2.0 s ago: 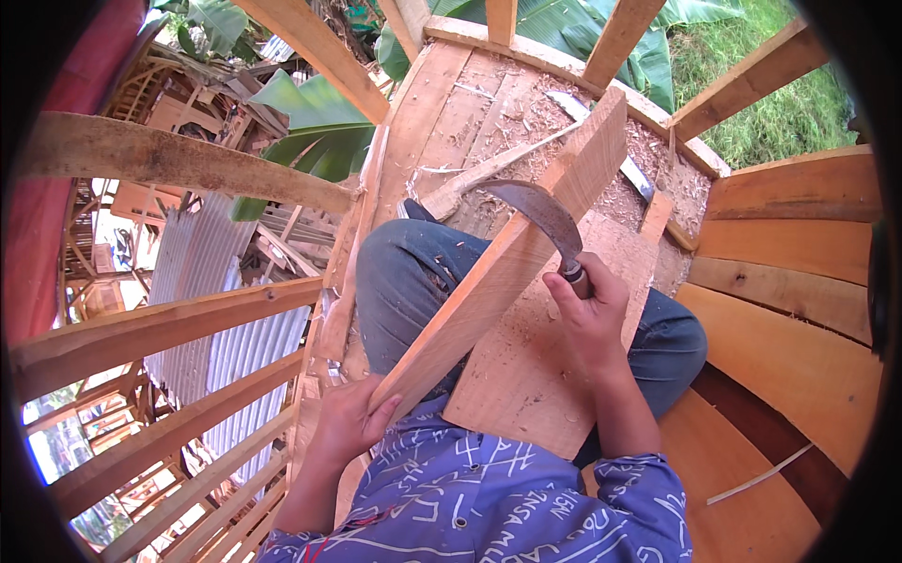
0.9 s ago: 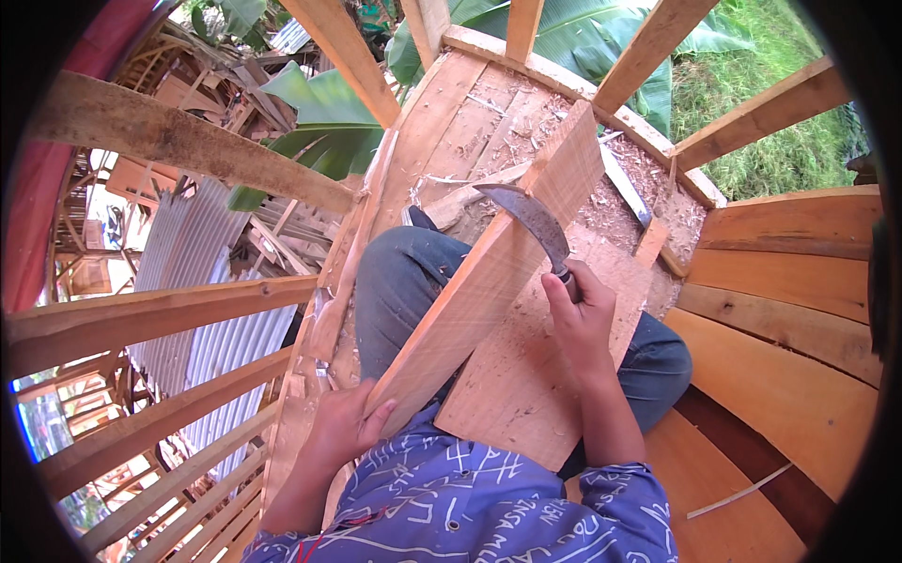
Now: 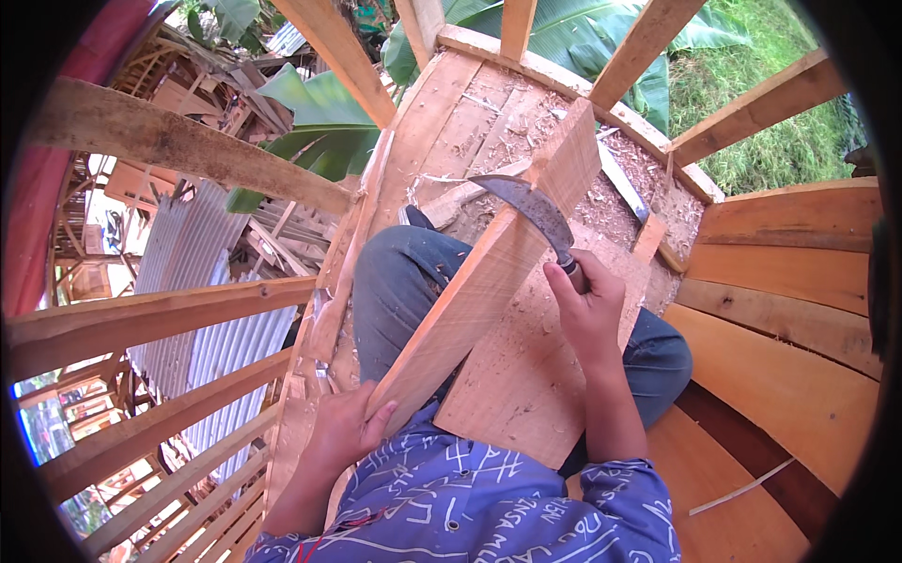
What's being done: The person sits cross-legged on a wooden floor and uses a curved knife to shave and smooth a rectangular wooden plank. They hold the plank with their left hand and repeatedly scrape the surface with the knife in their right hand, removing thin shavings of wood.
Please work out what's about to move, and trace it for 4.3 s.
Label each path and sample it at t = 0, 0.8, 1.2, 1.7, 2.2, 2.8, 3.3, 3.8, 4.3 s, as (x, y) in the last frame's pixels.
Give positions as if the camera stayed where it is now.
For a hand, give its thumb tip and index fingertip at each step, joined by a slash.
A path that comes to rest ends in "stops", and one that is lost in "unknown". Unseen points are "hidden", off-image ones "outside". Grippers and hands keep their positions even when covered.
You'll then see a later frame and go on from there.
long wooden plank: (496, 260) (492, 263) (498, 264) (472, 258) (504, 280) (510, 270) (509, 266) (518, 264) (500, 263)
curved knife: (550, 221) (547, 222) (699, 201) (641, 245) (576, 347) (536, 373) (560, 345) (540, 349) (675, 253)
left hand: (395, 406)/(377, 398) (398, 408)/(380, 403) (403, 412)/(386, 406) (369, 421)/(361, 389) (410, 422)/(406, 358) (419, 421)/(414, 354) (430, 418)/(420, 349) (418, 419)/(415, 352) (405, 420)/(404, 347)
right hand: (549, 265)/(554, 268) (553, 269)/(558, 268) (659, 240)/(664, 245) (624, 302)/(615, 302) (566, 373)/(588, 382) (538, 389)/(575, 401) (565, 357)/(602, 374) (552, 360)/(590, 375) (664, 279)/(676, 314)

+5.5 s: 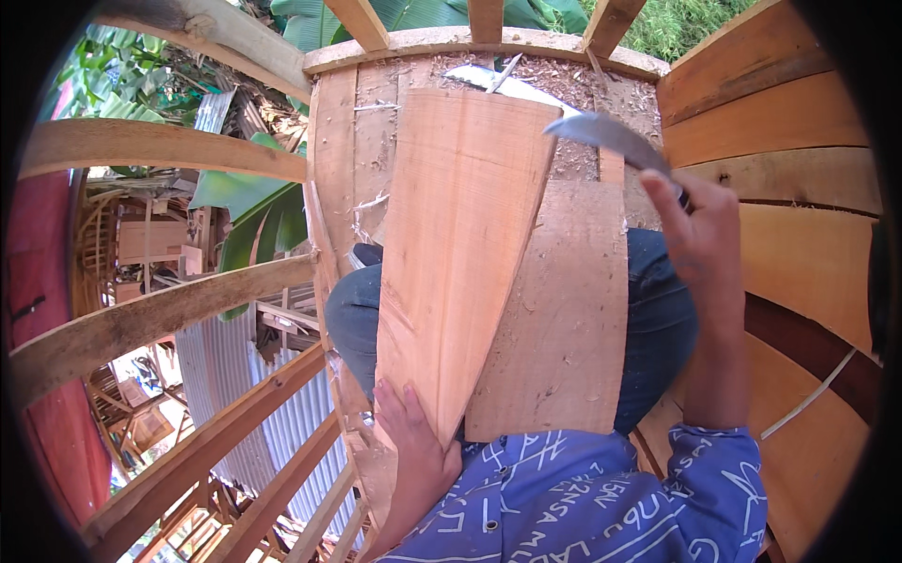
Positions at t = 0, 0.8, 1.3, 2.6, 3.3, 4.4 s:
long wooden plank: (454, 256) (452, 257) (435, 252) (412, 248) (447, 257) (446, 254)
curved knife: (627, 144) (684, 77) (550, 174) (540, 256) (507, 346) (521, 300)
left hand: (442, 441)/(405, 385) (441, 441)/(403, 385) (443, 444)/(400, 383) (410, 457)/(380, 378) (437, 448)/(398, 377) (455, 447)/(406, 374)
right hand: (633, 181)/(668, 210) (681, 104)/(695, 157) (562, 198)/(620, 200) (532, 284)/(566, 292) (502, 369)/(554, 353) (513, 322)/(588, 300)

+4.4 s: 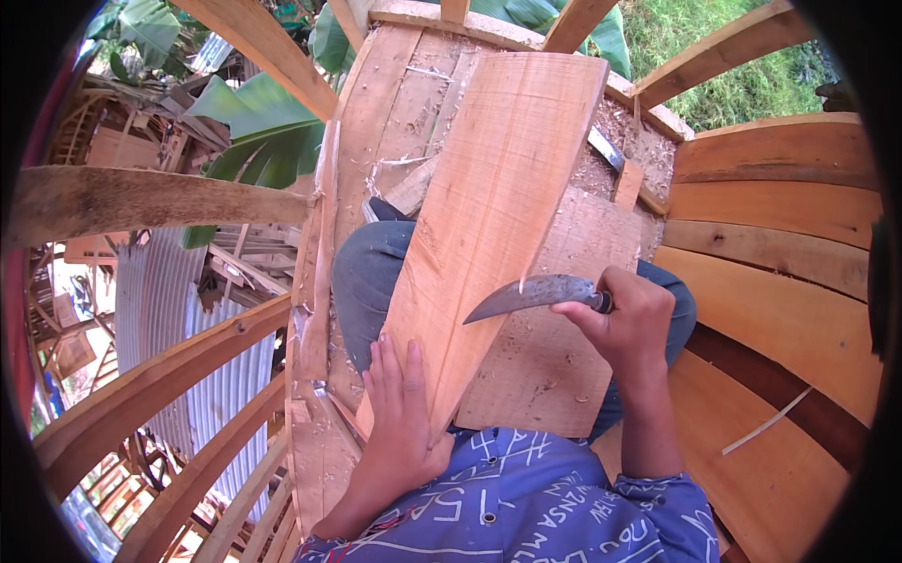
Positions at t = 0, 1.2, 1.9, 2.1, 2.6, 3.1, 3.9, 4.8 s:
curved knife: (554, 290) (561, 262) (552, 308) (554, 308) (554, 308) (573, 282) stops
right hand: (546, 308)/(611, 304) (551, 278)/(619, 270) (578, 369)/(585, 339) (577, 370)/(580, 336) (597, 369)/(580, 363) (613, 349)/(597, 336) (613, 347)/(589, 346) (619, 343)/(599, 344)

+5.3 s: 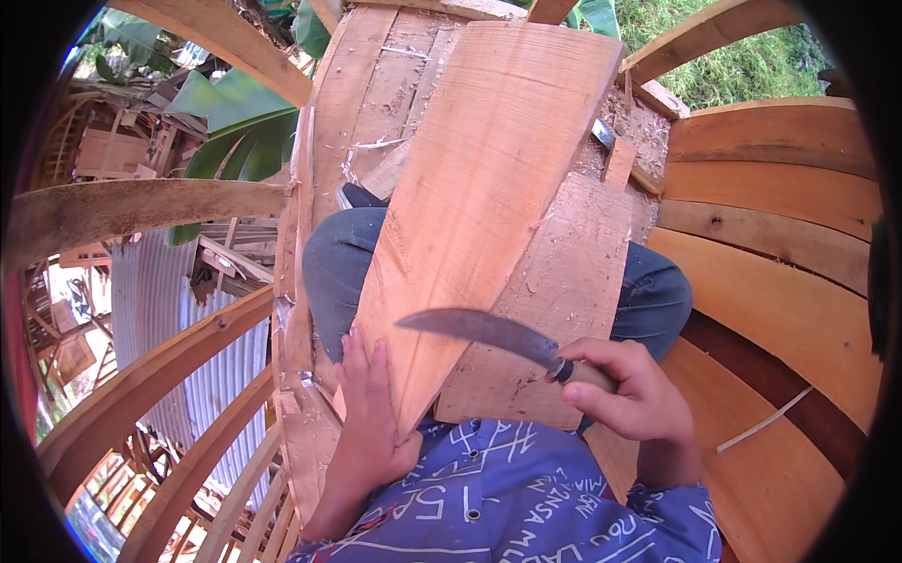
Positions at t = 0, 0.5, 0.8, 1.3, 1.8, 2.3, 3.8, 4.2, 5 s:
long wooden plank: (472, 208) (475, 208) (478, 209) (475, 203) (480, 207) (491, 208) (484, 217) (468, 251) (484, 300)
curved knife: (513, 336) (753, 207) (781, 188) (570, 247) (535, 289) (829, 262) (753, 215) (633, 210) (586, 251)
right hand: (596, 363)/(577, 343) (732, 288)/(709, 274) (771, 241)/(747, 229) (625, 312)/(609, 300) (577, 355)/(563, 340) (793, 278)/(786, 262) (727, 245)/(713, 236) (605, 263)/(603, 268) (583, 305)/(584, 299)

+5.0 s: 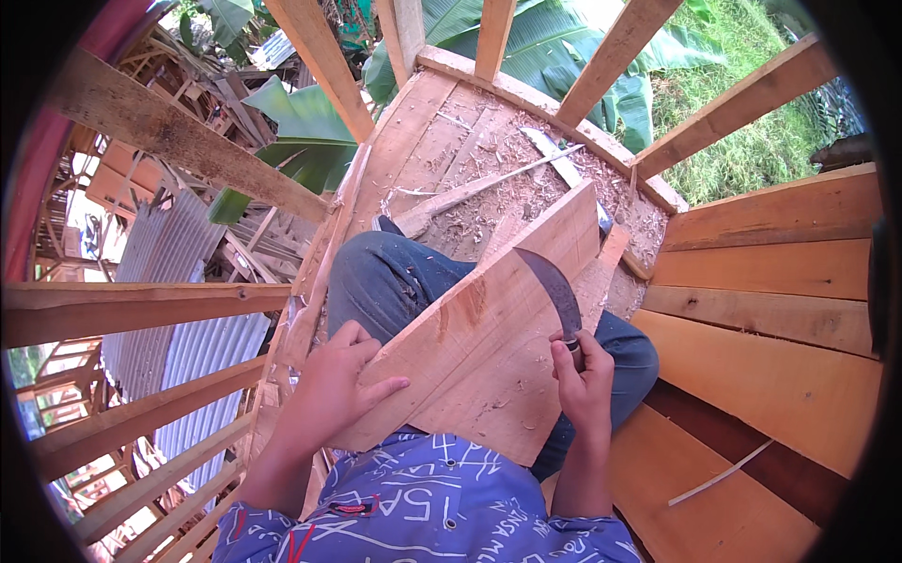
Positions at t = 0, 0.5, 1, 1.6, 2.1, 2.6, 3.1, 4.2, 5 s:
long wooden plank: (472, 324) (513, 320) (500, 329) (506, 339) (515, 337) (520, 333) (513, 316) (516, 315) (541, 341)
curved knife: (564, 303) (552, 337) (523, 363) (505, 384) (520, 360) (604, 313) (543, 322) (602, 268) (674, 232)
left hand: (401, 385)/(375, 355) (402, 423)/(389, 404) (405, 435)/(406, 399) (405, 441)/(419, 400) (406, 449)/(419, 404) (404, 448)/(419, 411) (400, 450)/(413, 404) (403, 451)/(413, 402) (409, 458)/(423, 414)
right hand: (555, 346)/(556, 344) (547, 362)/(554, 378) (518, 382)/(530, 388) (497, 398)/(518, 410) (514, 375)/(542, 390) (590, 329)/(593, 359) (546, 333)/(567, 362) (595, 280)/(608, 318) (668, 244)/(656, 286)

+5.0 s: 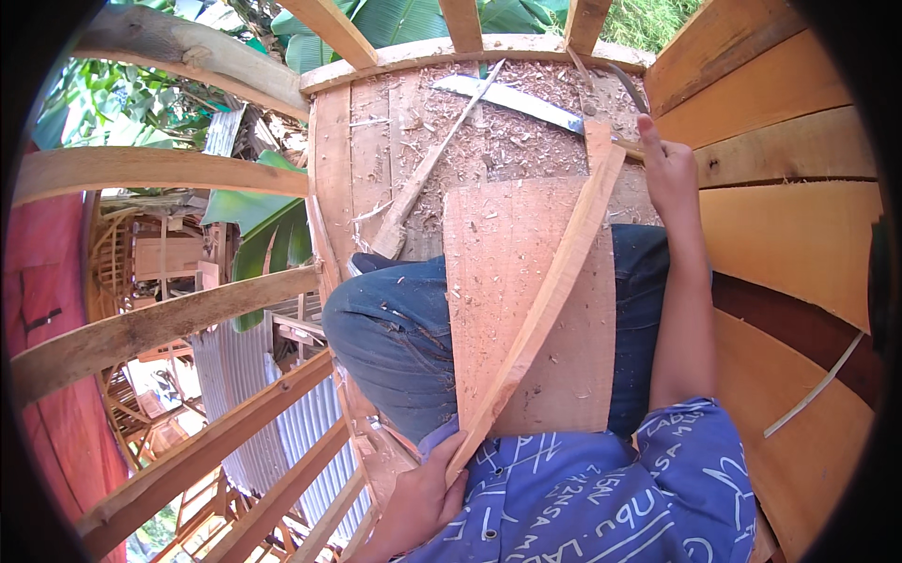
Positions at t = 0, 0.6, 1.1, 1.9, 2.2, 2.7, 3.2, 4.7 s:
long wooden plank: (550, 303) (518, 294) (529, 291) (530, 287) (531, 289) (520, 287) (533, 284) (519, 285)
curved knife: (637, 99) (526, 360) (564, 292) (593, 223) (587, 276) (565, 247) (607, 218) (647, 124)
right hand: (636, 118)/(655, 169) (517, 383)/(576, 370) (548, 312)/(603, 315) (583, 245)/(621, 271) (577, 296)/(615, 298) (552, 271)/(608, 272) (600, 238)/(635, 262) (649, 149)/(667, 197)

